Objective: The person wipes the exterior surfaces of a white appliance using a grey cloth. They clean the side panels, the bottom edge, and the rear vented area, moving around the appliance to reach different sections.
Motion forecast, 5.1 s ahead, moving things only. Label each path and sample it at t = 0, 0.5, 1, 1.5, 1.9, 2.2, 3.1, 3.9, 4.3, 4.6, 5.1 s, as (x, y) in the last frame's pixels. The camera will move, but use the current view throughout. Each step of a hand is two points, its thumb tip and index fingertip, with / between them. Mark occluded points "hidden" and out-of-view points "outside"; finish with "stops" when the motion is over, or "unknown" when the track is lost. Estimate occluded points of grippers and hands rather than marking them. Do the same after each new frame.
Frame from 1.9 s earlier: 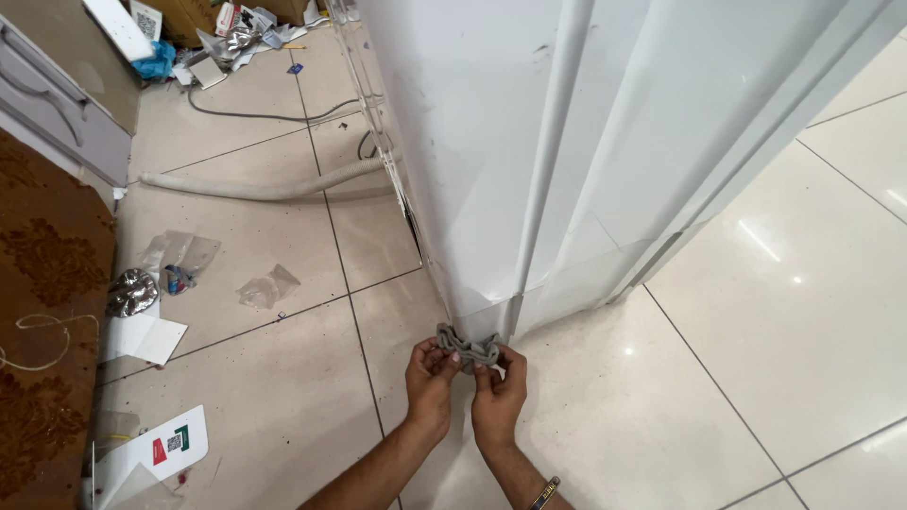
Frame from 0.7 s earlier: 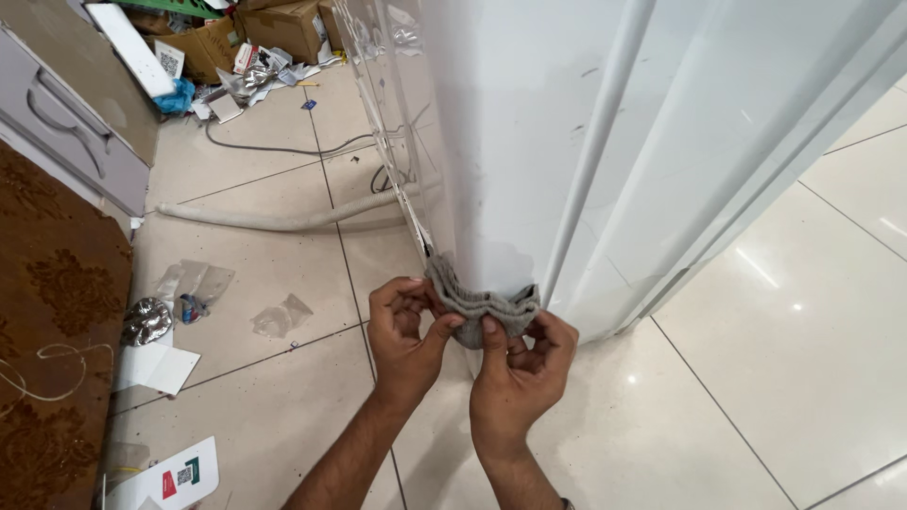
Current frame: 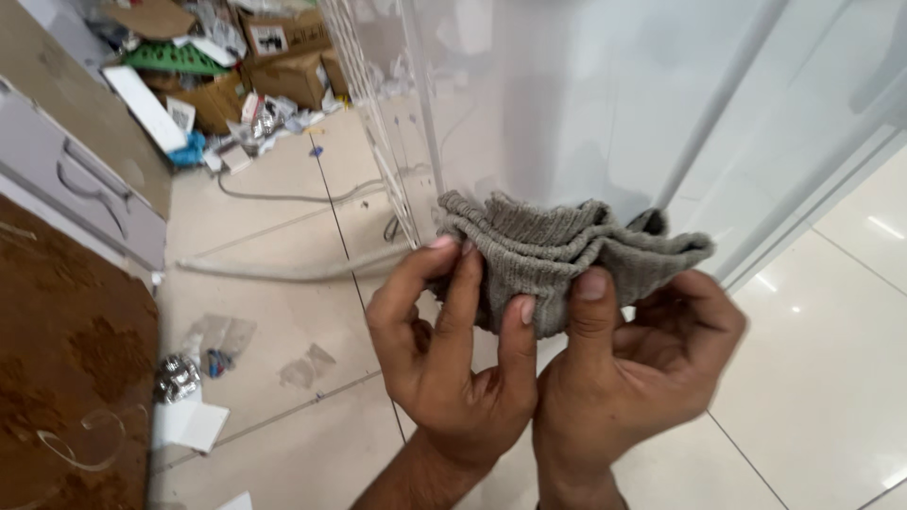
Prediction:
grey ribbed cloth: (553, 259) (536, 120) (623, 32) (571, 55) outside outside outside outside (519, 8) (457, 16) (521, 29)
left hand: (521, 294)/(471, 243) (471, 189)/(391, 149) (565, 133)/(609, 34) (543, 163)/(511, 128) (423, 76)/(401, 46) (402, 81)/(389, 46) (444, 101)/(433, 12) (410, 85)/outside (484, 128)/(525, 13) (403, 120)/(402, 12) (454, 127)/(471, 36)
right hand: (603, 275)/(661, 278) (613, 120)/(727, 119) (694, 11)/outside outside outside outside outside outside outside outside (599, 44)/outside

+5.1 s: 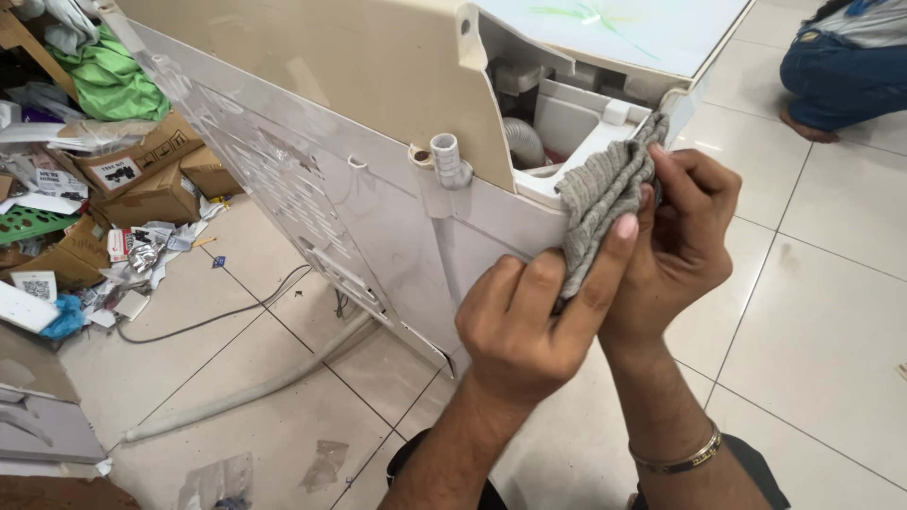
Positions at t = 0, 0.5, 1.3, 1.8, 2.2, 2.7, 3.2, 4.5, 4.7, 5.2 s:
grey ribbed cloth: (604, 195) (596, 209) (612, 182) (644, 192) (621, 216) (634, 209) (632, 216) (654, 220) (581, 273) (592, 262)
left hand: (582, 258)/(622, 226) (539, 265)/(588, 233) (578, 253)/(626, 217) (639, 268)/(685, 225) (617, 283)/(644, 246) (611, 281)/(659, 232) (604, 295)/(651, 252) (616, 277)/(665, 255) (517, 293)/(539, 271) (540, 301)/(592, 285)
right hand: (639, 187)/(650, 156) (642, 213)/(638, 162) (649, 156)/(663, 131) (668, 152)/(685, 141) (651, 181)/(670, 172) (669, 170)/(677, 164) (669, 182)/(673, 177) (687, 189)/(705, 186) (621, 251)/(643, 250) (627, 239)/(637, 225)

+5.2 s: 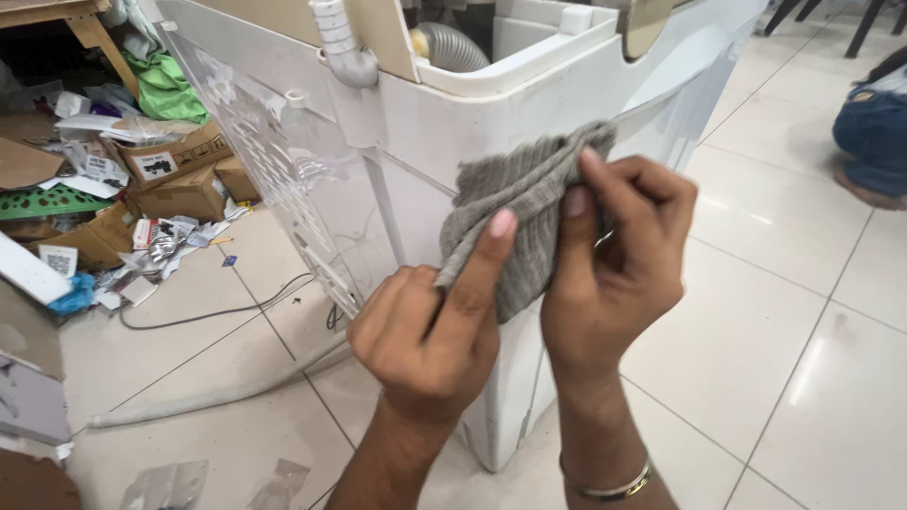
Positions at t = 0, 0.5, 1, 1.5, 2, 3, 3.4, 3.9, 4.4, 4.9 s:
grey ribbed cloth: (522, 213) (500, 249) (517, 261) (510, 244) (520, 220) (394, 205) (468, 212) (595, 183) (492, 221) (475, 202)
left hand: (457, 261)/(502, 225) (438, 272)/(459, 240) (452, 303)/(483, 259) (457, 270)/(477, 258) (468, 252)/(494, 218) (368, 204)/(356, 169) (417, 236)/(414, 195) (557, 254)/(582, 208) (428, 218)/(419, 186) (400, 211)/(392, 174)
right hand: (575, 195)/(583, 171) (533, 239)/(556, 195) (559, 243)/(573, 204) (562, 227)/(580, 196) (572, 201)/(590, 170) (423, 233)/(422, 225) (519, 213)/(521, 193) (634, 159)/(642, 149) (527, 244)/(548, 224) (522, 229)/(539, 211)

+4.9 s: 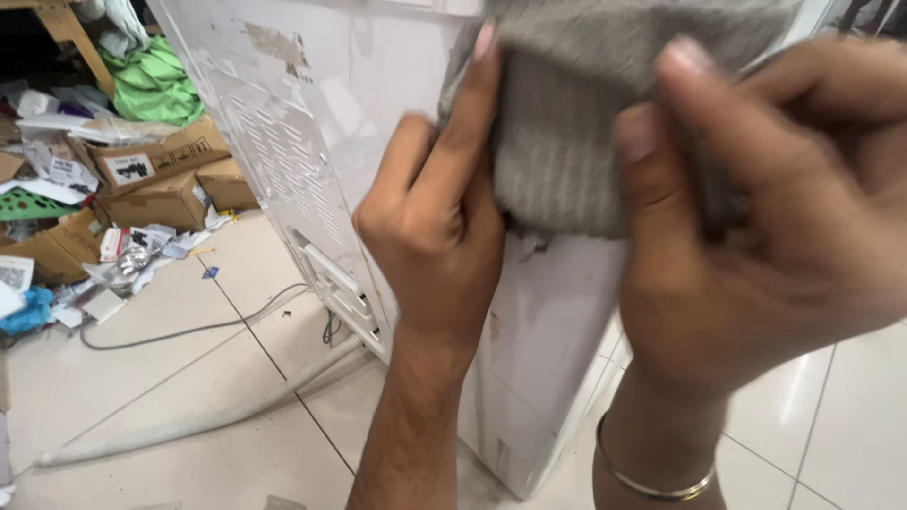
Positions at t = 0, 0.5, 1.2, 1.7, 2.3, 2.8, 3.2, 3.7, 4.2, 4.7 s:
grey ribbed cloth: (581, 113) (665, 122) (655, 113) (567, 117) (633, 181) (639, 187) (625, 208) (605, 372) (575, 414) (585, 414)
left hand: (456, 150)/(476, 70) (602, 188)/(674, 118) (597, 179)/(660, 104) (457, 132)/(474, 56) (555, 214)/(588, 160) (604, 242)/(643, 193) (585, 266)/(643, 224) (596, 410)/(604, 376) (586, 446)/(575, 423) (601, 435)/(581, 412)
right hand: (649, 144)/(686, 110) (732, 91)/(745, 62) (738, 49)/(739, 43) (618, 127)/(661, 99) (704, 132)/(715, 121) (697, 141)/(699, 107) (691, 148)/(695, 117) (636, 346)/(627, 323) (593, 414)/(587, 382) (590, 410)/(580, 397)

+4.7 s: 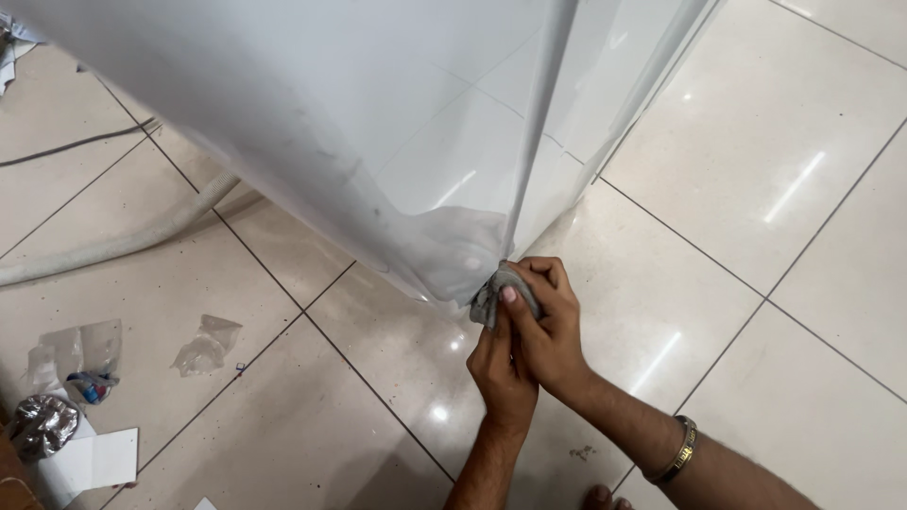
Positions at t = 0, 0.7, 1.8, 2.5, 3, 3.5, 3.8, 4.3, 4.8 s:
grey ribbed cloth: (503, 295) (530, 289) (522, 300) (501, 309) (487, 341) (478, 333) (455, 329) (451, 331) (459, 320)
left hand: (522, 320)/(500, 290) (536, 317)/(516, 285) (530, 321)/(508, 296) (504, 336)/(490, 315) (456, 332)/(455, 319) (458, 330)/(452, 320) (434, 330)/(422, 318) (435, 336)/(418, 325) (443, 325)/(428, 315)
right hand: (508, 294)/(500, 272) (519, 286)/(526, 273) (521, 298)/(523, 289) (498, 316)/(500, 305) (493, 346)/(496, 343) (496, 317)/(493, 303) (483, 315)/(476, 309) (476, 319)/(465, 308) (483, 303)/(480, 295)

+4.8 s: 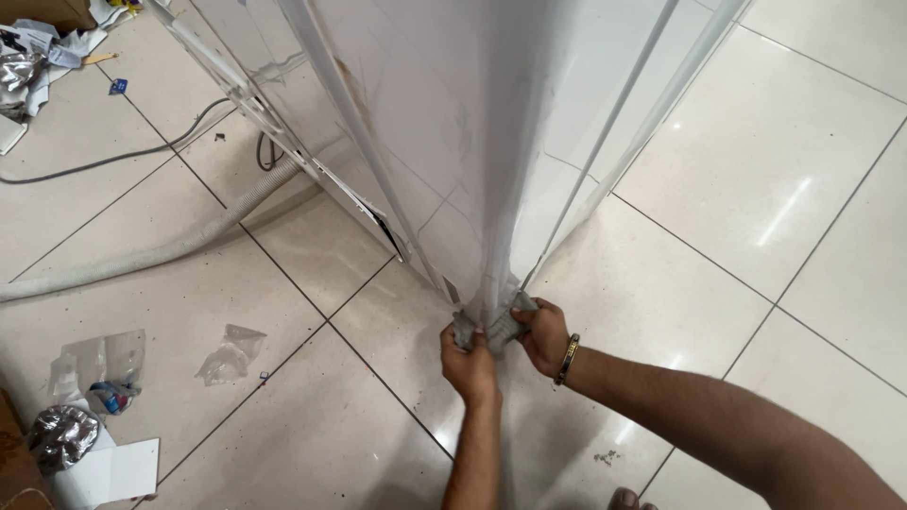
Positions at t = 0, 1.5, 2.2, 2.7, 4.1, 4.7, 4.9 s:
grey ribbed cloth: (493, 322) (439, 300) (400, 282) (382, 305) (375, 313) (293, 287) (193, 196)
left hand: (479, 325)/(463, 316) (431, 299)/(411, 276) (382, 283)/(359, 267) (355, 296)/(338, 283) (363, 298)/(371, 284) (240, 274)/(251, 231) (99, 132)/(90, 56)
right hand: (515, 305)/(511, 298) (448, 314)/(428, 308) (430, 309)/(417, 292) (412, 327)/(402, 318) (380, 326)/(371, 312) (318, 321)/(303, 291) (240, 270)/(257, 226)

